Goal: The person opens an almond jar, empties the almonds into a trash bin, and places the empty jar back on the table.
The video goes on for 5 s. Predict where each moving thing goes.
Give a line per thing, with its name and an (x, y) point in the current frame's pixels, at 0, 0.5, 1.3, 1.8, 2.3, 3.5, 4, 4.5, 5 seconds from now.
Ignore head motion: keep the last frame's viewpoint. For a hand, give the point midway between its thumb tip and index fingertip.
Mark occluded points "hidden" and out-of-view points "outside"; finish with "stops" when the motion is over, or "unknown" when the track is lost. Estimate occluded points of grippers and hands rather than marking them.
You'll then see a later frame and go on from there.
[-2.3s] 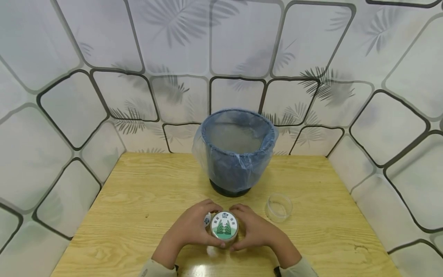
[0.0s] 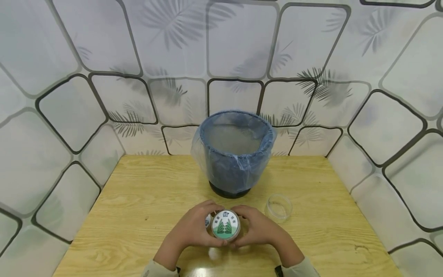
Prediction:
clear plastic jar of almonds: (230, 233) (235, 226) (237, 223) (239, 222) (240, 220) (239, 213) stops
jar lid with green tree label: (226, 225) (224, 221) (223, 220) (224, 219) (223, 217) (223, 210) stops
left hand: (227, 226) (226, 221) (225, 218) (229, 214) (228, 216) (226, 208) stops
right hand: (226, 230) (228, 224) (229, 223) (231, 222) (230, 222) (229, 214) stops

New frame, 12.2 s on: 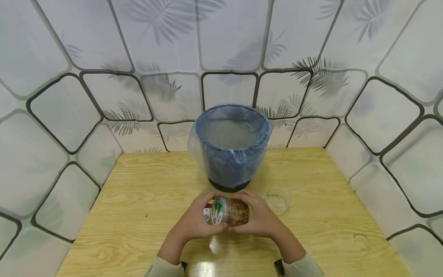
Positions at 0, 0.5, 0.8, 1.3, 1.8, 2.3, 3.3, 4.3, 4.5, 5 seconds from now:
jar lid with green tree label: (218, 211) (219, 209) (218, 210) (217, 211) (213, 207) (209, 203) (202, 199) (189, 196) stops
left hand: (227, 209) (227, 206) (226, 206) (225, 207) (221, 205) (217, 200) (208, 194) (194, 191) (197, 189) (198, 177)

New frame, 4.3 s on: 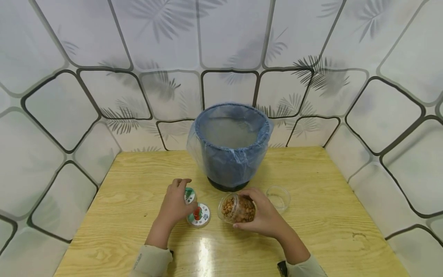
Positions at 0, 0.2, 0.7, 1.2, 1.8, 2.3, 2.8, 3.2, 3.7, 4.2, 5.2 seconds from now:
left hand: (194, 190) (196, 188) (197, 177) (198, 172) (200, 163) (205, 156) (209, 151) (209, 146) (211, 143) (214, 140) (223, 133)

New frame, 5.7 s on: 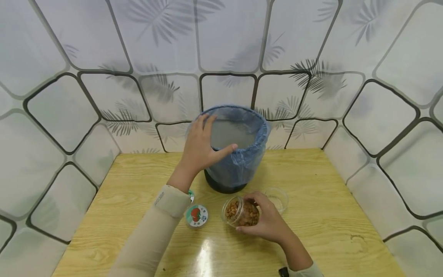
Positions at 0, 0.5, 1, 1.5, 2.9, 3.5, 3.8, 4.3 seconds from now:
clear plastic jar of almonds: (241, 212) (241, 212) (240, 212) (240, 209) (245, 201) (247, 196) (249, 192) (253, 182)
right hand: (238, 213) (239, 214) (238, 214) (239, 210) (246, 203) (249, 197) (251, 193) (256, 183)

